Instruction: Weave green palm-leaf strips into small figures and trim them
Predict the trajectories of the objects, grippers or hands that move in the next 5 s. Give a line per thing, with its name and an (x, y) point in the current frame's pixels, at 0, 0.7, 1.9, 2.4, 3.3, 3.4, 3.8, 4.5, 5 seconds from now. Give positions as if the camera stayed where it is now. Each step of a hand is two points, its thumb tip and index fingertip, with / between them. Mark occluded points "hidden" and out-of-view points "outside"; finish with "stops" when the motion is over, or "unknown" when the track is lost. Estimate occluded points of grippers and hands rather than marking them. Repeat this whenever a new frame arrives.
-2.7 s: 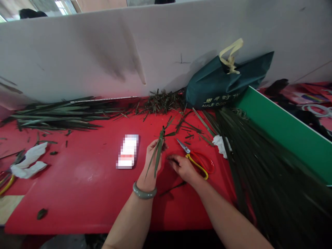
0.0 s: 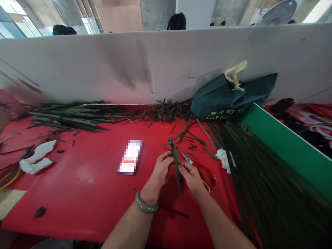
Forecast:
woven green palm-leaf figure: (175, 158) (172, 159) (175, 159) (173, 161) (182, 163) (183, 163) (183, 161) (183, 158) (188, 160)
left hand: (175, 157)/(177, 154) (172, 153)/(171, 156) (165, 154)/(174, 148) (168, 155)/(174, 150) unknown
right hand: (178, 165)/(180, 172) (176, 168)/(179, 177) (181, 169)/(179, 177) (182, 167)/(179, 171) (183, 166)/(179, 168) (183, 165)/(179, 167) (183, 163)/(180, 166) (184, 163)/(182, 162) (189, 158)/(185, 159)

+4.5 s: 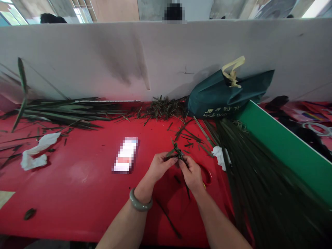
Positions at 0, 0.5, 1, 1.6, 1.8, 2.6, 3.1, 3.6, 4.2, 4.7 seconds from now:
left hand: (177, 160)/(179, 158) (176, 157)/(176, 150) (176, 156)/(176, 154) (179, 160)/(178, 156) (177, 159)/(177, 157) (176, 158)/(177, 156) (177, 160)/(178, 158) (176, 160)/(179, 159) (175, 157)/(175, 155) (175, 159)/(177, 156)
right hand: (179, 161)/(178, 160) (184, 156)/(181, 157) (177, 158)/(173, 157) (182, 159)/(180, 157) (181, 159)/(179, 158) (182, 158)/(181, 158) (178, 159)/(180, 153) (179, 159)/(181, 155) (182, 156)/(183, 156) (180, 159)/(179, 159)

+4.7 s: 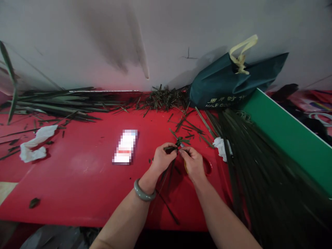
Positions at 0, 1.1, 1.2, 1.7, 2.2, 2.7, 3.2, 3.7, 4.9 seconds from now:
woven green palm-leaf figure: (176, 148) (182, 146) (180, 146) (180, 147) (179, 146) (184, 147) (180, 147) (177, 149) (183, 152)
left hand: (176, 151)/(178, 147) (179, 151)/(174, 142) (180, 153)/(178, 144) (179, 149)/(181, 144) (181, 151)/(180, 147) (185, 153)/(183, 143) (182, 150)/(182, 146) (179, 148)/(179, 149) (180, 155)/(183, 152)
right hand: (180, 150)/(180, 150) (187, 147)/(187, 146) (184, 149)/(184, 147) (186, 147)/(185, 142) (185, 148)/(184, 147) (190, 146)/(189, 144) (186, 148)/(185, 145) (184, 149)/(182, 147) (186, 148)/(185, 150)

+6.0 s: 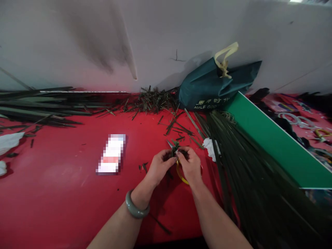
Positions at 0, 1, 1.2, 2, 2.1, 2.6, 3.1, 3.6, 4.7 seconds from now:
woven green palm-leaf figure: (174, 151) (172, 152) (172, 151) (171, 149) (171, 149) (169, 148) (170, 148) (169, 147) (168, 151)
left hand: (176, 157)/(176, 152) (175, 155)/(175, 154) (174, 156)/(177, 153) (173, 155)/(177, 153) (173, 154)/(176, 153) (170, 151)/(173, 152) (173, 152)/(174, 155) (171, 152)/(173, 154) (164, 149)/(166, 150)
right hand: (178, 152)/(179, 149) (179, 152)/(178, 150) (177, 154)/(176, 153) (175, 155)/(169, 150) (176, 155)/(171, 150) (174, 154)/(171, 154) (175, 153)/(173, 153) (175, 153)/(172, 153) (170, 155)/(168, 157)

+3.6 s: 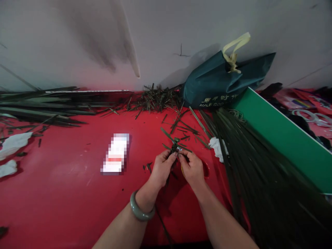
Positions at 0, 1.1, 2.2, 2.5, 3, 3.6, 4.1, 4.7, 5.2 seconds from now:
woven green palm-leaf figure: (174, 148) (172, 151) (174, 150) (174, 148) (169, 145) (164, 146) (166, 146) (165, 140) (167, 141)
left hand: (176, 153)/(178, 155) (169, 150)/(171, 151) (173, 153)/(174, 152) (175, 155)/(176, 150) (170, 150)/(171, 150) (167, 149)/(167, 149) (168, 147)/(169, 149) (164, 143)/(166, 143) (164, 143)/(169, 145)
right hand: (180, 154)/(177, 153) (175, 156)/(173, 157) (178, 156)/(175, 155) (180, 154)/(176, 154) (184, 151)/(181, 148) (176, 157)/(172, 154) (178, 159)/(174, 156) (168, 143)/(165, 141) (170, 143)/(169, 143)

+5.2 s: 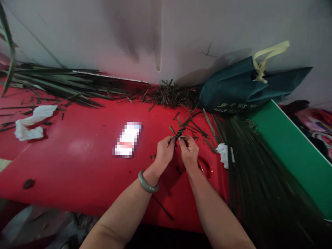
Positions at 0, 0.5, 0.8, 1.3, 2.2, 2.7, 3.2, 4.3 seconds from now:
woven green palm-leaf figure: (178, 137) (177, 143) (175, 143) (178, 141) (177, 141) (178, 142) (179, 145) (200, 143)
left hand: (175, 139)/(179, 141) (175, 138)/(176, 137) (175, 141)/(176, 141) (176, 139)/(176, 140) (176, 141)/(177, 139) (174, 139)/(175, 139) (179, 142)/(180, 142) (184, 154)/(185, 143)
right hand: (181, 139)/(179, 139) (182, 140)/(181, 141) (180, 142)/(180, 142) (182, 141)/(182, 141) (181, 142)/(180, 141) (181, 141)/(182, 141) (185, 142)/(183, 140) (201, 136)/(200, 139)

